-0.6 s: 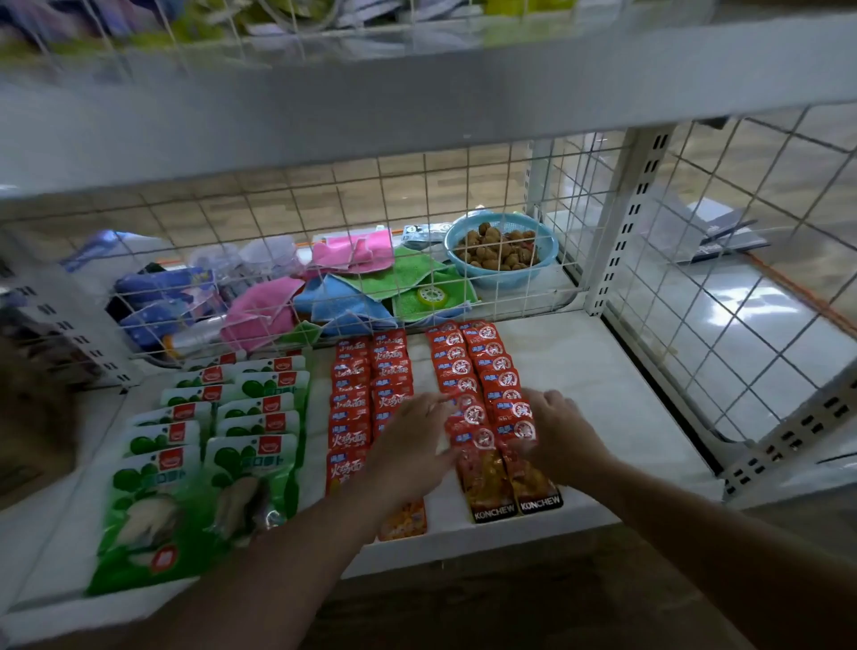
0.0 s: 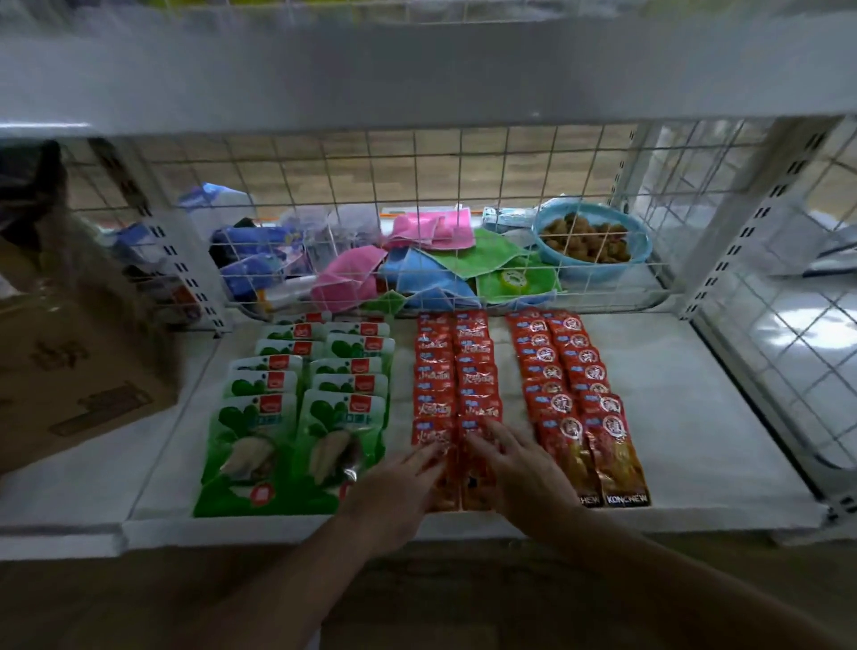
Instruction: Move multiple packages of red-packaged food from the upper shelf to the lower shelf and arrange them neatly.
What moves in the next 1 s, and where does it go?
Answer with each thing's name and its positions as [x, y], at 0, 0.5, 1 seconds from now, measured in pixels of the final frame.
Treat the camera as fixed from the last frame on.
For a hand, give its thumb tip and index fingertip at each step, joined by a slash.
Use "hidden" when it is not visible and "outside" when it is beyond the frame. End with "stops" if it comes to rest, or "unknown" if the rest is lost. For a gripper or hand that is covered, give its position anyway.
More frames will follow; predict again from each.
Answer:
left hand: [435, 485]/[450, 444] [279, 456]/[292, 418] [242, 496]/[263, 431]
right hand: [474, 487]/[470, 421] [371, 481]/[373, 422] [321, 493]/[308, 431]

